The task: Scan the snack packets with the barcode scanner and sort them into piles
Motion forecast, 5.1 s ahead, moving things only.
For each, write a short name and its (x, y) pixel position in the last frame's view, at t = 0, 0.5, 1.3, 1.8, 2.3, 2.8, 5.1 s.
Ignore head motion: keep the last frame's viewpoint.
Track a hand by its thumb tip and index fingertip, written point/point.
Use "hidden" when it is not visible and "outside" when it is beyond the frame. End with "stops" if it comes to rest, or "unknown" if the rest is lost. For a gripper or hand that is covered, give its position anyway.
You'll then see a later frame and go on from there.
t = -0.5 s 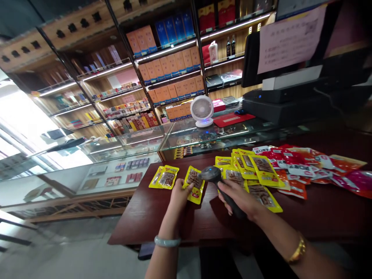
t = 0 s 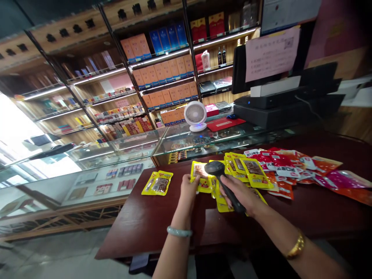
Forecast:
black barcode scanner: (222, 179) (214, 181) (204, 189) (215, 181) (208, 189) (212, 192) (231, 182)
yellow snack packet: (202, 176) (215, 171) (215, 171) hidden hidden hidden hidden
yellow snack packet: (160, 184) (160, 184) (184, 175) (201, 165) (212, 171) (212, 171) hidden
yellow snack packet: (150, 184) (150, 184) (150, 184) (150, 184) (154, 182) (161, 184) (203, 169)
left hand: (199, 176)/(195, 178) (189, 176)/(184, 173) (181, 176)/(178, 178) (204, 170)/(201, 169) (163, 179)/(158, 180) (164, 178)/(161, 183) (196, 169)/(197, 172)
right hand: (220, 176)/(222, 185) (212, 178)/(214, 185) (202, 186)/(203, 193) (214, 177)/(217, 186) (207, 185)/(210, 194) (210, 188)/(213, 196) (230, 180)/(233, 188)

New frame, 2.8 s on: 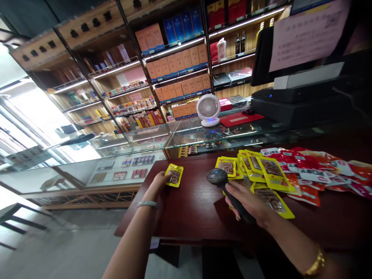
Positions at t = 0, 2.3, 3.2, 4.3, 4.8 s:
black barcode scanner: (225, 188) (248, 179) (210, 173) (232, 166) (235, 165)
yellow snack packet: (174, 175) (215, 164) (178, 169) stops
left hand: (175, 170)/(172, 174) (208, 163)/(208, 166) (173, 172)/(172, 170) unknown
right hand: (224, 183)/(226, 191) (247, 177)/(249, 186) (208, 168)/(211, 176) (232, 163)/(234, 171) (233, 160)/(235, 168)

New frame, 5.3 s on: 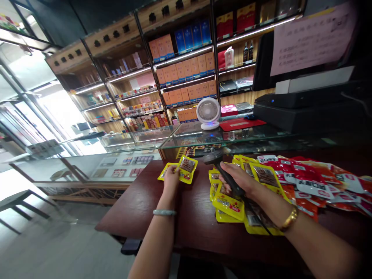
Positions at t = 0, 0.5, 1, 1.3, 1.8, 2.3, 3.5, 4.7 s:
black barcode scanner: (222, 168) (236, 176) (252, 205) (251, 207) (217, 201) (199, 188) (259, 198) (257, 200)
yellow snack packet: (187, 169) (175, 177) (175, 177) (175, 177) (175, 177) (175, 177) hidden hidden
yellow snack packet: hidden (231, 204) (234, 212) (223, 209) (184, 193) (178, 188) (172, 182) hidden
yellow snack packet: hidden hidden hidden hidden hidden hidden (223, 201) (170, 190)
left hand: (180, 169)/(179, 169) (195, 172)/(192, 176) (234, 200)/(217, 193) (219, 190)/(211, 186) (184, 188)/(179, 186) (175, 186)/(171, 186) (218, 193)/(213, 195) (213, 189)/(204, 192)
right hand: (220, 163)/(223, 173) (232, 171)/(237, 183) (248, 199)/(257, 214) (246, 200)/(251, 211) (210, 188)/(217, 203) (192, 178)/(198, 189) (255, 190)/(260, 202) (253, 192)/(257, 206)

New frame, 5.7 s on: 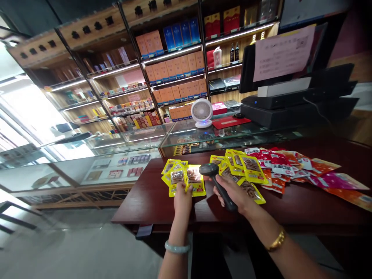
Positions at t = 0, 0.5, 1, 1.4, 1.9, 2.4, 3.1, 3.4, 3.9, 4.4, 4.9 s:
black barcode scanner: (216, 181) (242, 183) (252, 184) (238, 189) (227, 190) (245, 190) (231, 185) (230, 188) (260, 189) (264, 193) (239, 198)
yellow snack packet: (195, 180) (195, 166) (204, 166) (204, 166) (204, 166) hidden hidden hidden hidden hidden hidden
yellow snack packet: hidden (219, 160) (219, 162) (207, 172) (190, 173) (185, 173) stops
yellow snack packet: hidden hidden hidden (219, 162) (219, 162) (219, 162) (214, 171) (199, 168) stops
yellow snack packet: hidden hidden hidden (253, 186) (253, 186) (253, 186) (253, 186) (253, 186) (253, 186) (234, 180) (215, 176)
left hand: (190, 186)/(186, 186) (191, 176)/(183, 174) (222, 173)/(219, 175) (199, 174)/(197, 175) (181, 173)/(178, 174) (216, 166)/(208, 165) (213, 176)/(207, 174) (198, 174)/(193, 172) (224, 179)/(217, 180) (220, 177)/(218, 180) (204, 177)/(206, 179)
right hand: (216, 175)/(212, 181) (242, 180)/(241, 190) (253, 183)/(250, 192) (241, 185)/(240, 196) (228, 185)/(228, 196) (247, 187)/(244, 196) (234, 180)/(233, 190) (231, 183)/(230, 193) (261, 187)/(257, 195) (266, 191)/(264, 201) (242, 194)/(241, 206)

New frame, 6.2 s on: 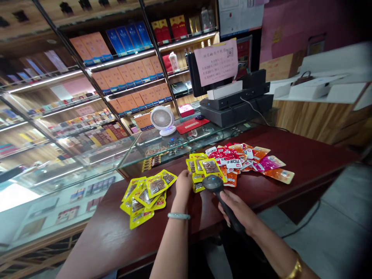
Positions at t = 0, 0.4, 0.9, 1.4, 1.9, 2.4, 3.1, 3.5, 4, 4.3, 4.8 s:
black barcode scanner: (220, 195) (202, 194) (191, 185) (216, 186) (219, 186) (196, 189) (212, 187) (215, 188) (202, 197) (205, 196) (220, 186)
yellow snack packet: (194, 167) (178, 179) (171, 187) (156, 182) (156, 185) (156, 185) hidden hidden hidden hidden hidden
yellow snack packet: hidden hidden hidden (196, 163) (197, 165) (179, 171) (152, 181) (152, 182) (152, 182) (152, 182) hidden
yellow snack packet: hidden hidden hidden (196, 183) (196, 183) (196, 183) (196, 183) (195, 180) (178, 179) (171, 181) (166, 178)
left hand: (190, 173)/(192, 176) (173, 182)/(174, 185) (165, 190)/(167, 192) (167, 180)/(163, 180) (191, 171)/(190, 173) unknown
right hand: (220, 192)/(219, 201) (203, 190)/(204, 200) (190, 178)/(189, 186) (217, 181)/(216, 191) (221, 181)/(219, 190) (197, 182)/(193, 190) (214, 183)/(211, 191) (217, 184)/(212, 190) (204, 191)/(200, 199) (208, 191)/(204, 198) (221, 181)/(217, 188)

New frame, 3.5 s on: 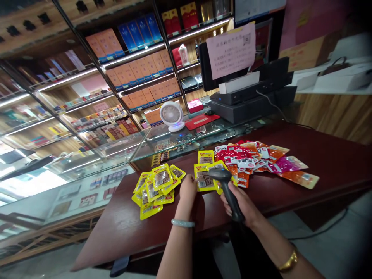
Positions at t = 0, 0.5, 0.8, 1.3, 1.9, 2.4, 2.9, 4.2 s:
black barcode scanner: (225, 187) (211, 195) (215, 194) (231, 185) (230, 186) (230, 186) (229, 186) (215, 181)
yellow snack packet: (204, 177) (187, 176) (180, 178) (175, 175) (175, 175) (175, 175) (175, 175) hidden
left hand: (197, 179)/(195, 181) (181, 181)/(182, 180) (175, 180)/(169, 176) (199, 165)/(196, 165) (205, 169)/(201, 166) (198, 166)/(201, 168) (205, 170)/(204, 168) unknown
right hand: (228, 183)/(222, 189) (213, 189)/(209, 196) (218, 190)/(213, 196) (232, 180)/(228, 187) (231, 181)/(225, 185) (232, 181)/(224, 184) (231, 182)/(225, 184) (217, 174)/(211, 181)

